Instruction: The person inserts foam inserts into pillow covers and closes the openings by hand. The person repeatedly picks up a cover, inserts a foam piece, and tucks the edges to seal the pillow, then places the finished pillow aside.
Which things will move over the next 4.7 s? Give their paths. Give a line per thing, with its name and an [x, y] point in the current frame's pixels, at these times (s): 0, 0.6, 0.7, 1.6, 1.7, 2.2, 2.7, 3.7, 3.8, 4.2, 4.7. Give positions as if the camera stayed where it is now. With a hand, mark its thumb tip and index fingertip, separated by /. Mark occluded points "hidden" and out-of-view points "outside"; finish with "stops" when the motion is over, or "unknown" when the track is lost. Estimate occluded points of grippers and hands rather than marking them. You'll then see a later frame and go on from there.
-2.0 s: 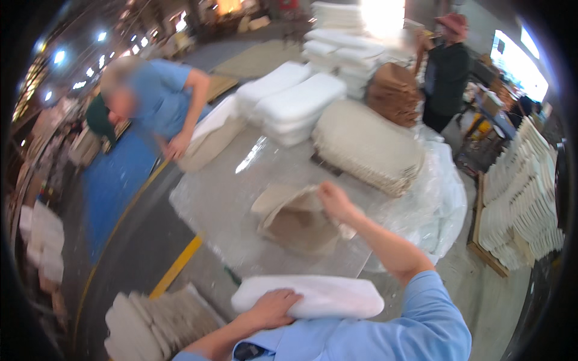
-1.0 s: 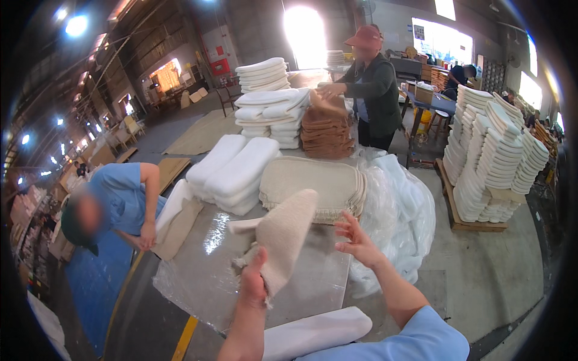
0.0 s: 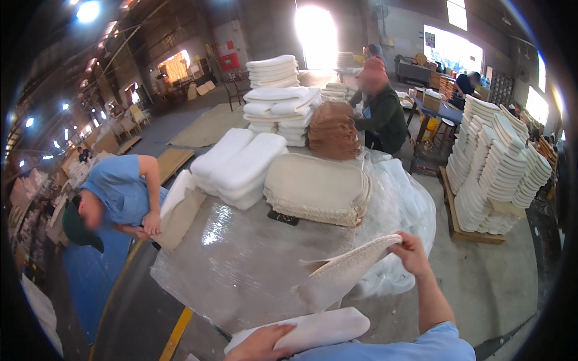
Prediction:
beige fabric pillow cover: [343, 271] [395, 248] [392, 251] [351, 258] [350, 259] [386, 338] [338, 328] [267, 328] [263, 327] [274, 326] [287, 327]
white foam insert: [303, 331] [305, 335] [308, 334] [302, 336] [302, 336] [302, 336] [245, 340] [224, 343] [223, 342] hidden hidden
left hand: [290, 348]/[297, 328] [284, 351]/[294, 336] [289, 354]/[296, 336] [303, 261]/[314, 250] [306, 263]/[315, 250] [322, 321]/[339, 305] [282, 338]/[292, 329] [238, 341]/[244, 340] [234, 340]/[241, 340] [248, 341]/[252, 341] [262, 343]/[259, 333]
right hand: [388, 247]/[385, 241] [418, 216]/[417, 209] [418, 222]/[416, 214] [399, 230]/[397, 226] [399, 239]/[398, 235] [416, 252]/[379, 259] [296, 325]/[293, 324] [240, 335]/[240, 333] [236, 335]/[236, 333] [227, 327]/[226, 325] [283, 308]/[282, 305]

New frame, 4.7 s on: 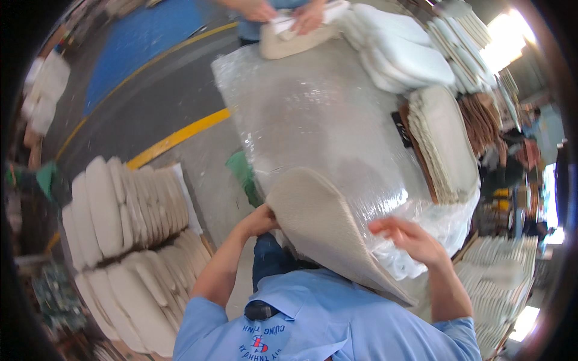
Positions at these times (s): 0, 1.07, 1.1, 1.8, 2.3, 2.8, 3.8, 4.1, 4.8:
beige fabric pillow cover: [325, 230] [321, 269] [322, 267] [356, 294] [343, 303] [342, 299] [340, 296] [341, 292] [346, 283]
white foam insert: hidden [338, 253] [338, 252] [373, 286] [373, 294] stops
left hand: [286, 225]/[291, 210] [264, 191]/[273, 182] [258, 183]/[267, 175] [368, 278]/[375, 289] [364, 296]/[367, 303] [361, 299]/[353, 295] [348, 318]/[343, 305] [346, 316]/[345, 300] [354, 310]/[357, 293]
right hand: [389, 238]/[375, 224] [373, 322]/[381, 318] [372, 323]/[379, 320] [365, 323]/[377, 323] [349, 325]/[374, 327] [342, 320]/[350, 323] [336, 311]/[339, 304] [340, 305]/[344, 300] [342, 298]/[339, 293]

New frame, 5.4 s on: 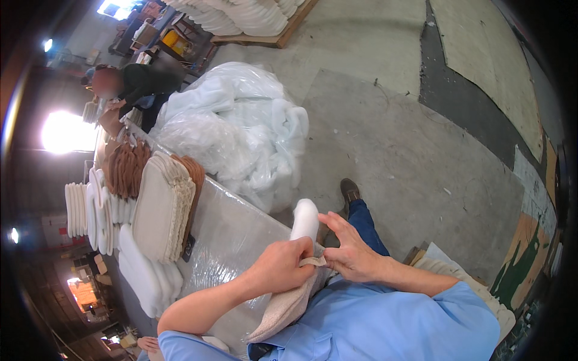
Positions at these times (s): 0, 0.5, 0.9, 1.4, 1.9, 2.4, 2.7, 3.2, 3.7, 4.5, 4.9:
beige fabric pillow cover: [287, 305] [278, 289] [287, 279] [289, 277] [285, 287] [284, 302] [285, 300] [280, 294] [285, 265] [302, 254] [297, 268]
white foam insert: [304, 223] [299, 209] [295, 207] [292, 212] [288, 217] [292, 230] [292, 230] [295, 226] [297, 206] [312, 205] [299, 214]
left hand: [313, 264]/[305, 260] [310, 234]/[308, 245] [305, 225]/[297, 235] [302, 227]/[298, 226] [305, 241]/[303, 237] [306, 270]/[305, 272] [299, 275]/[291, 271] [296, 259]/[287, 259] [301, 214]/[297, 221] [314, 206]/[314, 214] [306, 221]/[307, 220]
right hand: [324, 266]/[328, 257] [318, 244]/[321, 241] [312, 234]/[312, 231] [313, 230]/[312, 230] [312, 237]/[312, 236] [321, 268]/[320, 268] [316, 271]/[316, 272] [312, 252]/[315, 249] [309, 215]/[306, 217] [324, 209]/[321, 219] [320, 221]/[321, 222]

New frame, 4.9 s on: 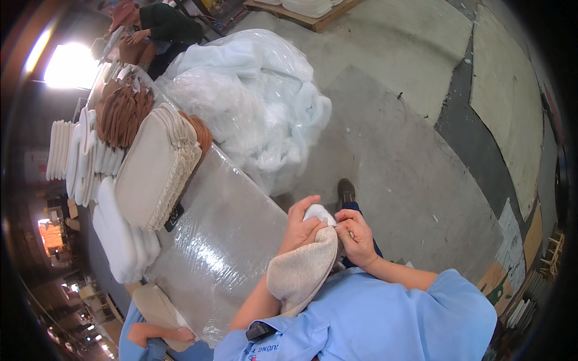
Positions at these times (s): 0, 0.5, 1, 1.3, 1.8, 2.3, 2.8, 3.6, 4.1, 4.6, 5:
beige fabric pillow cover: [303, 269] [299, 258] [303, 251] [316, 250] [332, 248] [311, 269] [314, 274] [306, 276] [269, 225] [297, 245] [292, 248]
white foam insert: [318, 215] hidden hidden hidden hidden [325, 213] [330, 215] [322, 212] hidden hidden hidden
left hand: [323, 223]/[323, 222] [325, 210]/[322, 218] [319, 202]/[322, 207] [331, 206]/[333, 204] [339, 207]/[339, 209] [296, 247]/[294, 251] [286, 250]/[288, 254] [313, 316]/[309, 308] [248, 251]/[247, 240] [269, 241]/[271, 235] [265, 226]/[272, 225]
right hand: [337, 227]/[336, 227] [332, 213]/[325, 217] [328, 207]/[324, 215] [342, 197]/[329, 206] [342, 195]/[322, 204] [342, 196]/[325, 207] [344, 199]/[324, 212] [282, 250]/[288, 237] [290, 239]/[293, 226] [302, 266]/[293, 252] [293, 198]/[284, 201]

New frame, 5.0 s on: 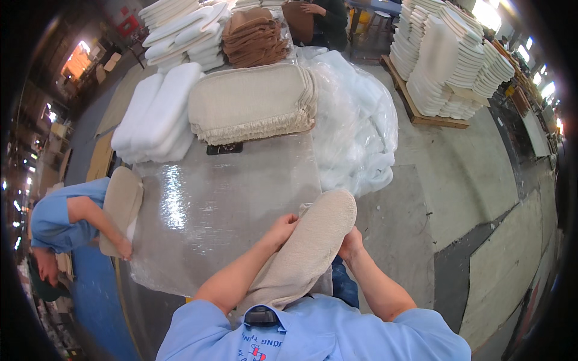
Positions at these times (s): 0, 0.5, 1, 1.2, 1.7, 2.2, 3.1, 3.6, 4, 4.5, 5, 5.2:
beige fabric pillow cover: [305, 251] [320, 258] [333, 269] [330, 269] [327, 254] [338, 252] [321, 261] stops
white foam insert: hidden [337, 207] [339, 221] [337, 222] [333, 204] [331, 210] [336, 214] [334, 216] [336, 217] [338, 216] stops
left hand: [303, 218]/[305, 222] [313, 212]/[312, 220] [326, 207]/[322, 213] [325, 214]/[321, 218] [324, 213]/[326, 222] [328, 222]/[330, 216] [316, 221]/[314, 230] [314, 214]/[314, 219] [315, 215]/[315, 220] [318, 213]/[318, 217] [331, 204]/[328, 210] [334, 206]/[329, 211]
right hand: [340, 216]/[328, 214] [337, 232]/[329, 230] [330, 250]/[323, 250] [327, 252]/[322, 252] [345, 205]/[344, 208] [347, 207]/[342, 212] [362, 227]/[347, 234] [355, 230]/[336, 234] [355, 239]/[341, 245] [347, 236]/[335, 240] [337, 247]/[328, 250] [335, 244]/[327, 247]

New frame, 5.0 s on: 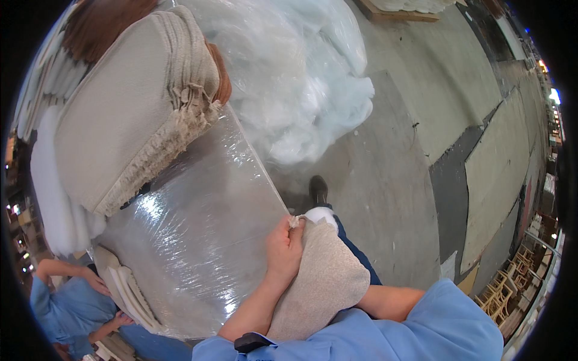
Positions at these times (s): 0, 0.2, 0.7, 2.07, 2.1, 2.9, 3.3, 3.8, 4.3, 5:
beige fabric pillow cover: [321, 280] [320, 278] [318, 281] [337, 281] [338, 281] [330, 277] [317, 287] [292, 314] [265, 297] [279, 297]
white foam insert: [321, 217] [321, 214] [319, 216] [335, 224] [335, 224] hidden hidden hidden [213, 303] hidden
left hand: [303, 219]/[301, 227] [308, 219]/[303, 225] [308, 224]/[302, 221] [331, 225]/[325, 228] [331, 226]/[324, 228] [312, 226]/[309, 226] [290, 262]/[283, 263] [221, 306]/[221, 303] [251, 303]/[249, 288] [281, 236]/[286, 239]
right hand: [328, 244]/[317, 249] [324, 242]/[315, 245] [331, 216]/[332, 220] [341, 222]/[344, 224] [340, 222]/[344, 224] [319, 228]/[316, 234] [334, 232]/[324, 232] [371, 286]/[335, 264] [322, 307]/[304, 291] [310, 301]/[326, 292]

